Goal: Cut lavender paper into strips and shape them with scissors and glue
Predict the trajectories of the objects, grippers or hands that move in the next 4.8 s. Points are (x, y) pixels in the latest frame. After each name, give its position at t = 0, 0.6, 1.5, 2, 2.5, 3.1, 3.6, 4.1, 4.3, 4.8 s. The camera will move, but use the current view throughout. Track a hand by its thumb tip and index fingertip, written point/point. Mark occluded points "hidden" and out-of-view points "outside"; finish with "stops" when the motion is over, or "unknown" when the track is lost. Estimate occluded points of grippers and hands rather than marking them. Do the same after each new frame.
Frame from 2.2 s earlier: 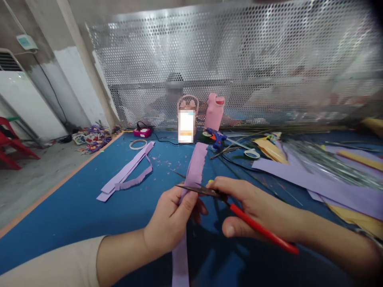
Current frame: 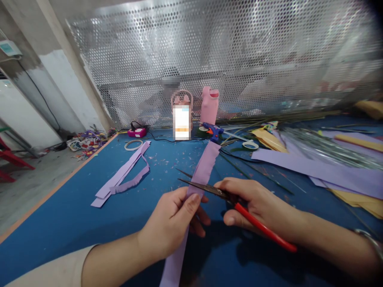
left hand: (203, 192)/(206, 203) (198, 185)/(201, 198) (201, 192)/(206, 202) (198, 186)/(202, 196) (202, 192)/(209, 205) (204, 193)/(208, 201) (204, 193)/(207, 203) (197, 185)/(202, 200) (200, 192)/(207, 202) (201, 192)/(210, 205)
right hand: (221, 221)/(214, 201) (231, 256)/(211, 200) (218, 223)/(212, 202) (231, 246)/(211, 196) (235, 255)/(210, 199) (233, 243)/(212, 200) (226, 228)/(214, 203) (237, 258)/(212, 201) (238, 258)/(213, 202) (232, 247)/(212, 202)

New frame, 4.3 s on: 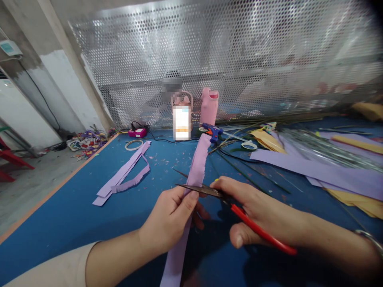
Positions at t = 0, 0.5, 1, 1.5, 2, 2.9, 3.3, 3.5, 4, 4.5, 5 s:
left hand: (200, 190)/(206, 200) (201, 191)/(209, 204) (201, 189)/(207, 200) (199, 185)/(202, 198) (201, 189)/(209, 201) (200, 189)/(206, 203) (202, 191)/(206, 206) (202, 191)/(205, 206) (203, 191)/(205, 201) (199, 184)/(203, 205) (205, 190)/(211, 210)
right hand: (235, 252)/(212, 201) (230, 243)/(211, 201) (218, 221)/(215, 204) (230, 248)/(209, 196) (227, 241)/(210, 199) (234, 246)/(213, 199) (232, 239)/(213, 201) (228, 232)/(215, 204) (222, 224)/(216, 206) (228, 251)/(210, 197) (226, 238)/(214, 203)

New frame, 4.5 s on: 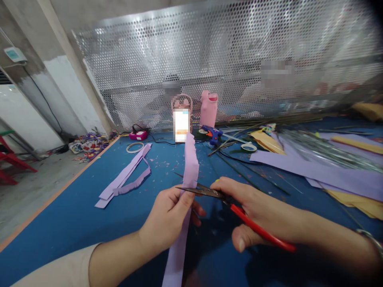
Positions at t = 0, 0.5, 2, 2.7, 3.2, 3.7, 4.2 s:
left hand: (199, 186)/(203, 207) (204, 192)/(211, 211) (201, 192)/(207, 207) (202, 193)/(205, 203) (198, 188)/(203, 198) (200, 192)/(202, 211) (200, 193)/(205, 207)
right hand: (227, 252)/(210, 199) (225, 238)/(214, 205) (228, 242)/(212, 199) (221, 226)/(215, 207) (230, 247)/(211, 195) (226, 240)/(211, 200) (219, 226)/(214, 205)

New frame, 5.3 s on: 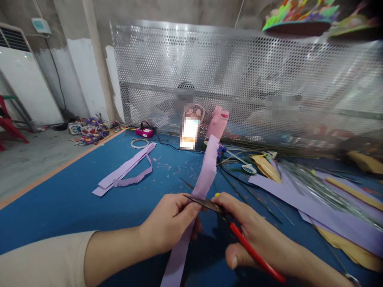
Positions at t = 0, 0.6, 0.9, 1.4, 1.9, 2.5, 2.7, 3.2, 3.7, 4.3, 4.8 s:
scissors with red and yellow handles: (227, 218) (229, 220) (229, 219) (250, 186) (231, 202) (234, 200) (232, 201) (218, 216) (232, 211) (245, 192) (232, 214)
lavender paper strip: (197, 196) (199, 198) (197, 197) (189, 202) (196, 214) (196, 212) (199, 210) (205, 211) (210, 213) (188, 191) (191, 196)
left hand: (203, 201)/(211, 212) (204, 205)/(208, 219) (204, 204)/(206, 215) (200, 197)/(199, 203) (207, 219)/(190, 184) (202, 212)/(207, 207) (209, 210)/(193, 207) (208, 197)/(191, 180) (205, 193)/(195, 206) (192, 178)/(182, 188) (198, 191)/(195, 197)
right hand: (231, 271)/(210, 215) (223, 244)/(211, 220) (223, 240)/(216, 228) (239, 196)/(233, 184) (217, 205)/(212, 192) (221, 202)/(218, 192) (220, 202)/(217, 194) (202, 221)/(200, 209) (213, 217)/(211, 203) (243, 203)/(227, 191) (222, 252)/(211, 210)

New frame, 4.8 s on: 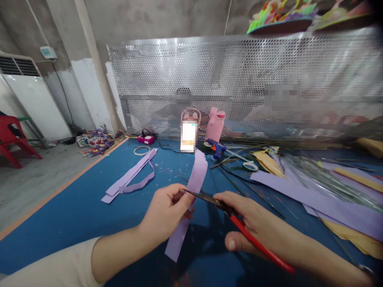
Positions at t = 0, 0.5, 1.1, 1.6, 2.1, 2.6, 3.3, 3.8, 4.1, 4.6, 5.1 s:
left hand: (195, 191)/(195, 198) (203, 204)/(201, 212) (202, 203)/(198, 215) (200, 201)/(196, 211) (194, 193)/(192, 203) (198, 202)/(196, 208) (198, 202)/(198, 209) (198, 201)/(196, 211) (199, 202)/(197, 214) (198, 200)/(197, 208) (200, 201)/(198, 213)
right hand: (219, 245)/(211, 208) (222, 250)/(215, 221) (223, 244)/(213, 220) (217, 235)/(215, 222) (221, 252)/(209, 203) (220, 252)/(211, 215) (223, 251)/(212, 216) (213, 230)/(220, 224) (213, 226)/(220, 224) (221, 258)/(210, 212) (214, 236)/(215, 221)

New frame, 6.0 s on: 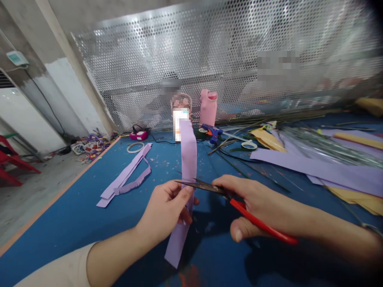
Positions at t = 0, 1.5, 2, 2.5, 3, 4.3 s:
scissors with red and yellow handles: (227, 195) (246, 169) (237, 169) (236, 168) (252, 151) (232, 190)
lavender paper strip: (189, 180) (162, 155) (195, 181) (185, 177) (189, 176) (183, 159)
left hand: (194, 184)/(194, 196) (175, 165)/(178, 169) (196, 196)/(190, 201) (189, 185)/(180, 177) (188, 187)/(181, 180) (186, 165)/(185, 173)
right hand: (228, 243)/(212, 193) (257, 190)/(226, 173) (223, 175)/(222, 165) (225, 175)/(222, 164) (234, 153)/(236, 148) (226, 220)/(213, 192)

